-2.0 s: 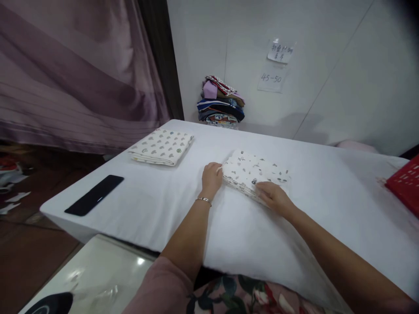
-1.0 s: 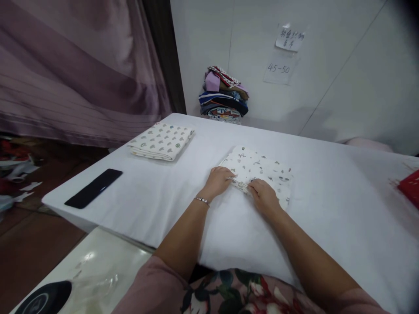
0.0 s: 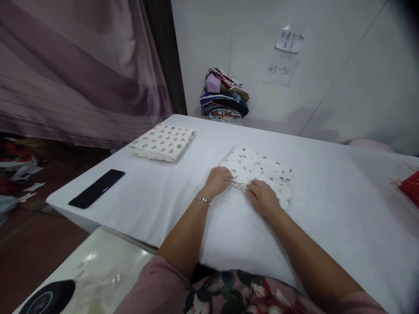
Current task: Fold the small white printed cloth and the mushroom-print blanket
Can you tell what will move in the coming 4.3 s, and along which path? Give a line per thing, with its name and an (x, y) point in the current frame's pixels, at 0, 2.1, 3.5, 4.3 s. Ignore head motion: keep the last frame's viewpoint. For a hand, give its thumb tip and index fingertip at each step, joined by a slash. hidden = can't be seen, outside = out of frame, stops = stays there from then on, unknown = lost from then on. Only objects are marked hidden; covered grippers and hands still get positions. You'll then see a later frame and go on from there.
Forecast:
small white printed cloth: (257, 175) (266, 190) (272, 182) (272, 182)
left hand: (229, 180)/(234, 180) (246, 182)/(246, 186) (249, 163)/(242, 157) (246, 151)/(244, 152)

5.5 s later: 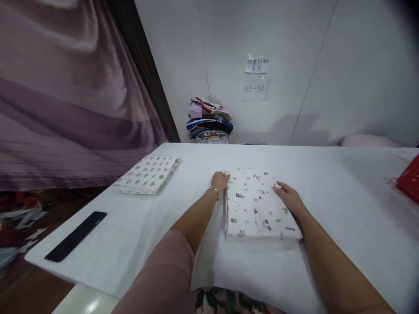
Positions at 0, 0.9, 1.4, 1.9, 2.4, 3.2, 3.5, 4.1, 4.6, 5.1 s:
left hand: (229, 175)/(227, 180) (230, 178)/(227, 182) (227, 175)/(225, 175) (243, 184)/(234, 176) (243, 184)/(235, 176) (243, 184)/(235, 175) (244, 184)/(236, 175) (229, 214)/(228, 221) (231, 213)/(230, 221) (234, 215)/(230, 218)
right hand: (274, 188)/(275, 184) (274, 188)/(274, 184) (274, 188)/(274, 184) (273, 188)/(274, 184) (261, 183)/(262, 173) (250, 185)/(253, 175) (237, 227)/(236, 208) (240, 224)/(238, 211) (282, 210)/(282, 200) (286, 214)/(286, 204)

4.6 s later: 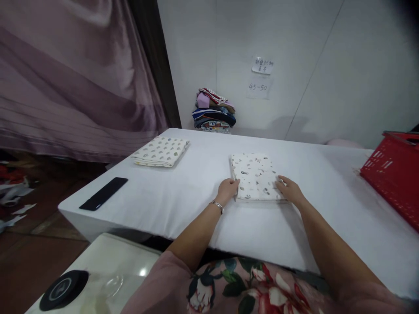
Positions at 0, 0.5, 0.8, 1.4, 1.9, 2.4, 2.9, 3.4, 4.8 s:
left hand: (238, 181)/(236, 188) (240, 183)/(236, 186) (241, 183)/(237, 188) (239, 181)/(235, 190) (238, 183)/(232, 181) (233, 179)/(228, 175) (236, 171)/(233, 165) (239, 174)/(233, 166) (238, 175)/(233, 166)
right hand: (276, 182)/(277, 177) (279, 184)/(279, 179) (279, 184)/(279, 179) (279, 184)/(279, 179) (278, 184)/(278, 180) (268, 182)/(275, 173) (264, 170)/(272, 163) (241, 163)/(239, 156) (233, 152)/(232, 153)

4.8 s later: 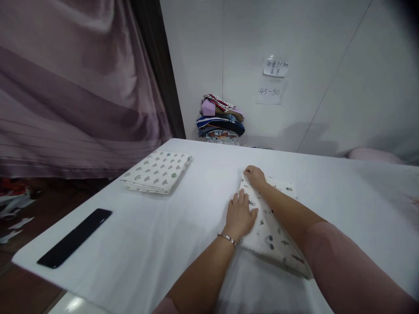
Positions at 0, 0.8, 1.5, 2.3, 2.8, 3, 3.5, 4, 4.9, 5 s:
small white printed cloth: (271, 218) (272, 219) (270, 214) (269, 212) (271, 213) (271, 212) (274, 209) (280, 212) stops
left hand: (256, 209)/(247, 194) (256, 209)/(247, 193) (255, 208)/(247, 194) (256, 208)/(247, 194) (256, 208)/(248, 194) (255, 209)/(248, 195) (256, 210)/(250, 196) (259, 215)/(251, 205) (245, 201)/(246, 195) (246, 201)/(247, 195)
right hand: (245, 172)/(245, 174) (243, 187)/(239, 180) (261, 190)/(262, 181) (276, 196)/(278, 187) (292, 209)/(303, 205) (286, 201)/(291, 194) (296, 202)/(304, 197) (312, 219)/(319, 208) (245, 185)/(248, 187) (246, 186)/(248, 187)

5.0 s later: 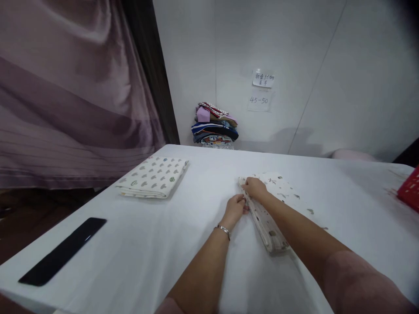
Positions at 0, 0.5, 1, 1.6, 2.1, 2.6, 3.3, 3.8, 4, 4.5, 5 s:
left hand: (245, 200)/(246, 195) (246, 196)/(245, 187) (236, 186)/(240, 186) (235, 185)/(242, 186) (241, 188)/(244, 189) (240, 188)/(244, 190) (250, 199)/(252, 196) (244, 197)/(245, 190) (245, 198)/(247, 193) (236, 191)/(237, 186) (241, 180)/(241, 181)
right hand: (244, 186)/(246, 187) (246, 184)/(245, 186) (245, 187)/(246, 188) (250, 201)/(253, 198) (253, 210)/(252, 207) (262, 224)/(258, 224) (262, 250)/(254, 236) (243, 182)/(246, 185) (244, 183)/(245, 186) (243, 182)/(242, 184) (244, 182)/(243, 183)

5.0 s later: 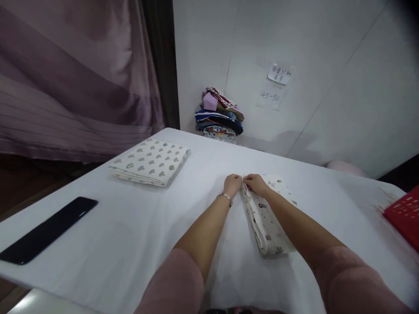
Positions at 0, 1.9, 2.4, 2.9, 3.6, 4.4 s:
small white printed cloth: (274, 213) (275, 217) (278, 217) (280, 222) (282, 224) (289, 233)
left hand: (242, 179)/(242, 179) (252, 191)/(242, 187) (256, 210)/(244, 200) (260, 211)/(242, 198) (258, 209)/(248, 207) (285, 226)/(279, 222)
right hand: (245, 181)/(243, 182) (288, 207)/(291, 206) (298, 220)/(297, 218) (302, 225)/(297, 221) (302, 225)/(297, 224) (300, 227)/(294, 214)

